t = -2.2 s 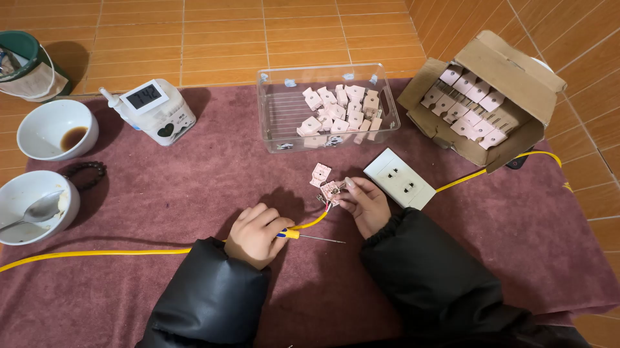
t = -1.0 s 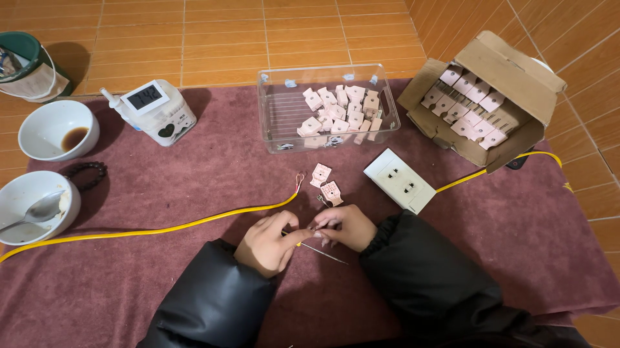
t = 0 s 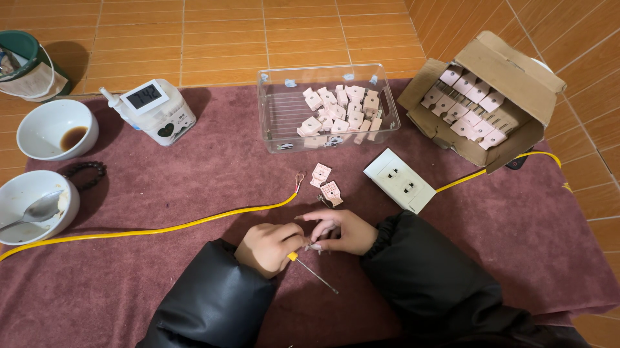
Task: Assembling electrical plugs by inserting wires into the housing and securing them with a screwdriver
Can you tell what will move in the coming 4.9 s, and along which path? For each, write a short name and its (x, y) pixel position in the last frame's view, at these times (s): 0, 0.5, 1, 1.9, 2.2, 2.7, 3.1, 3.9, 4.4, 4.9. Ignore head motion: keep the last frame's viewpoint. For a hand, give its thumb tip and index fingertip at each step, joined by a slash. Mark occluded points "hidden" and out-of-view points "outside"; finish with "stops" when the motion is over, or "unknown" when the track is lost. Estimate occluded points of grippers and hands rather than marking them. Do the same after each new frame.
yellow and blue screwdriver: (294, 257) (293, 256) (296, 257) (291, 248) (285, 246) (278, 243) (289, 255) (287, 252) (287, 248) (292, 216)
pink plug housing half: (331, 192) (331, 192) (331, 192) (331, 196) (334, 197) (314, 227) (318, 236) (321, 239) (322, 240) (335, 199)
pink plug housing half: (320, 174) (320, 174) (320, 174) (314, 194) stops
metal plug prong: (309, 246) (309, 242) (310, 242) (309, 229) (309, 234) (307, 226) (312, 235) (314, 233) (315, 235) (331, 189)
left hand: (300, 247)/(300, 246) (302, 241)/(307, 237) (306, 247)/(308, 239) (300, 234)/(303, 228) (302, 238)/(308, 233) (299, 229)/(303, 226) (304, 236)/(307, 239) (304, 237)/(308, 235) (306, 237)/(305, 235) (292, 226)/(293, 213)
right hand: (317, 248)/(303, 217) (318, 240)/(311, 230) (317, 241)/(308, 198) (322, 207)/(320, 197) (329, 207)/(330, 187) (317, 232)/(310, 219) (315, 246)/(318, 249) (315, 242)/(323, 254) (318, 243)/(324, 253) (330, 203)/(329, 193)

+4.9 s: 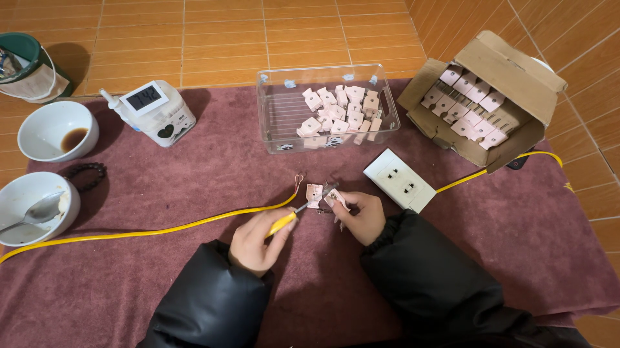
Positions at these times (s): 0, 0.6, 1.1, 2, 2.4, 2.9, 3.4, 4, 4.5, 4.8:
yellow and blue screwdriver: (292, 217) (289, 225) (292, 216) (293, 213) (294, 212) (291, 213) (286, 217) (298, 231) (286, 224) (290, 227)
pink plug housing half: (335, 199) (337, 200) (337, 200) (337, 200) (337, 200) (333, 200) (327, 210) (335, 220) (335, 216) (335, 214)
metal plug prong: (324, 212) (324, 212) (324, 212) (324, 212) (324, 212) (324, 212) (314, 229) stops
left hand: (291, 227)/(293, 214) (293, 226)/(295, 222) (293, 226)/(300, 222) (292, 220)/(302, 208) (290, 222)/(304, 212) (289, 219)/(294, 206) (296, 223)/(298, 221) (307, 240)/(312, 224) (297, 231)/(300, 229) (301, 235)/(302, 229)
right hand: (329, 203)/(329, 193) (332, 202)/(333, 191) (332, 202)/(333, 193) (332, 203)/(331, 196) (334, 203)/(332, 194) (328, 197)/(325, 206) (329, 209)/(320, 217) (338, 217)/(328, 227) (340, 214)/(330, 224) (339, 213)/(329, 220)

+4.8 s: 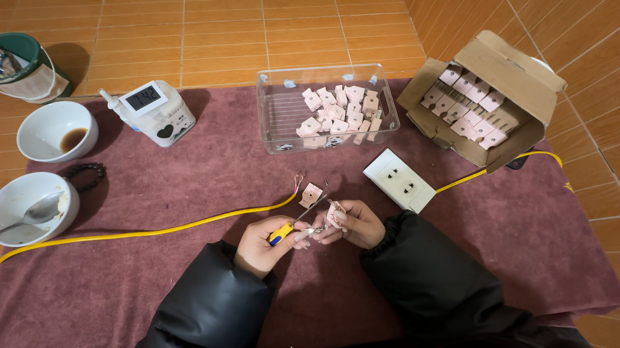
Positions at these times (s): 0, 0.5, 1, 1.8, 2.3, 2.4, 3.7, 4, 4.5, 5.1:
yellow and blue screwdriver: (290, 227) (288, 229) (289, 228) (287, 226) (294, 231) (295, 232) (294, 225) (295, 224) (291, 220) (279, 213)
pink plug housing half: (335, 215) (334, 212) (334, 211) (322, 225) (320, 233) (320, 236) (334, 203) stops
metal plug prong: (315, 230) (312, 228) (309, 225) (307, 229) (311, 228) (313, 231) (328, 189) (328, 189) (328, 190) hidden
left hand: (301, 235)/(302, 229) (303, 231)/(301, 231) (300, 229)/(301, 229) (297, 227)/(297, 229) (303, 232)/(301, 233) (303, 233)/(302, 233) (293, 230)/(293, 220) (294, 229)/(292, 219) (292, 228)/(303, 220) (282, 211)/(281, 202)
right hand: (339, 213)/(329, 220) (339, 210)/(327, 218) (337, 210)/(327, 218) (321, 222)/(316, 230) (319, 235)/(314, 238) (317, 243)/(314, 245) (329, 204)/(334, 197) (330, 204)/(336, 196) (329, 203)/(333, 195) (328, 198)/(331, 190)

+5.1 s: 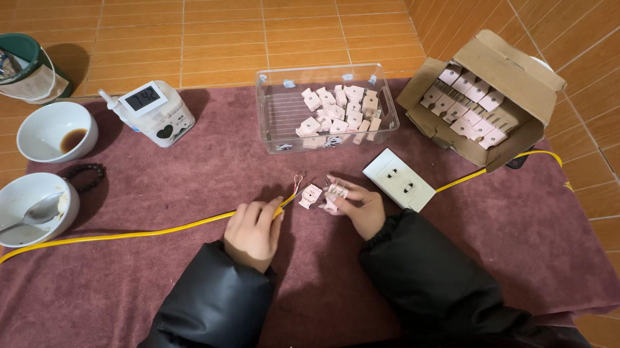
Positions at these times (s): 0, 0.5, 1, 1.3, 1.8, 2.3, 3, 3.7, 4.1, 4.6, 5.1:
pink plug housing half: (334, 198) (316, 225) (320, 219) (321, 218) (321, 220) (320, 225) (324, 210) (317, 228) (325, 251) (315, 229) (336, 187)
pink plug housing half: (310, 195) hidden hidden hidden hidden (309, 227) (309, 220) (314, 227) (322, 248) (313, 227) (335, 185)
metal plug prong: hidden hidden (325, 202) (326, 201) (327, 204) (327, 200) (328, 194) hidden hidden hidden (335, 169)
metal plug prong: hidden hidden (316, 203) (317, 202) (318, 204) (319, 200) (319, 194) (317, 208) (320, 197) (324, 184) (327, 172)
left hand: (282, 210)/(281, 201) (300, 238)/(301, 214) (295, 241)/(296, 222) (292, 239)/(296, 225) (298, 225)/(301, 211) (311, 243)/(314, 211) (310, 234)/(307, 207) (310, 238)/(316, 216) (310, 260)/(317, 232) (303, 229)/(290, 203) (273, 229)/(280, 205)
right hand: (328, 197)/(331, 189) (310, 233)/(308, 220) (316, 222)/(314, 214) (316, 221)/(314, 213) (313, 222)/(310, 212) (317, 235)/(316, 226) (323, 209)/(318, 212) (316, 235)/(309, 224) (330, 251)/(324, 260) (322, 235)/(315, 227) (342, 183)/(333, 185)

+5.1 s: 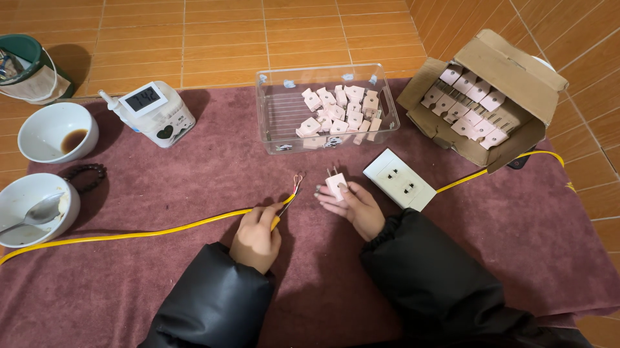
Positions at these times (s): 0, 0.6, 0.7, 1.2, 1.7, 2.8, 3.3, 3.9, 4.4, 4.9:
yellow and blue screwdriver: (277, 220) (288, 213) (284, 217) (287, 212) (295, 223) (300, 225) (306, 230) (291, 219) (282, 217) (294, 225)
pink plug housing half: (337, 188) (341, 185) (341, 185) (338, 188) (332, 192) (334, 192) (350, 181) (331, 196) stops
pink plug housing half: (336, 186) (341, 183) (341, 183) (337, 186) (331, 190) (333, 191) (349, 180) (331, 196) stops
metal plug prong: (336, 170) (345, 168) (345, 168) (342, 173) (335, 176) (335, 176) (355, 165) (332, 179) stops
metal plug prong: (328, 173) (337, 168) (337, 168) (334, 173) (327, 177) (328, 177) (347, 165) (326, 180) (331, 176) (329, 176)
small screw: (325, 184) (325, 184) (325, 184) (309, 183) (328, 189) (330, 197) (333, 207) (319, 197) (314, 193) (330, 195)
left hand: (274, 230)/(281, 206) (293, 221)/(290, 212) (291, 222)/(291, 216) (292, 220)/(292, 210) (297, 233)/(298, 219) (300, 237)/(303, 222) (309, 238)/(311, 225) (294, 225)/(294, 213) (283, 224)/(283, 213) (295, 230)/(295, 223)
right hand: (343, 184)/(334, 185) (339, 189)/(339, 187) (340, 189)/(338, 188) (334, 197)/(336, 192) (329, 201)/(330, 195) (336, 194)/(334, 191) (348, 182)/(347, 182) (334, 197)/(328, 193) (334, 197)/(333, 193) (331, 203)/(333, 195)

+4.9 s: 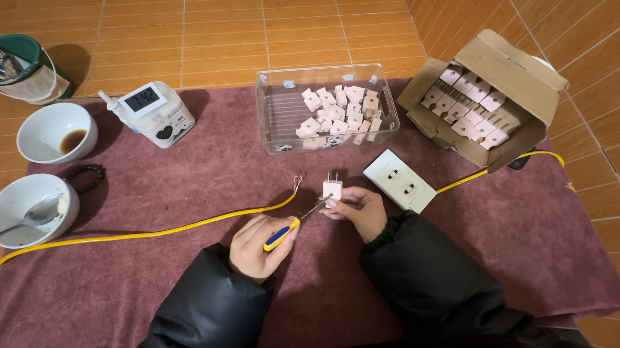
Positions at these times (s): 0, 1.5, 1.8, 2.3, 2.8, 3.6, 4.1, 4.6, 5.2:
left hand: (295, 230)/(295, 223) (300, 225)/(300, 202) (300, 226)/(301, 211) (283, 217)/(282, 194) (298, 222)/(303, 212) (298, 225)/(303, 212) (294, 222)/(288, 196) (284, 217)/(288, 203) (281, 217)/(291, 203)

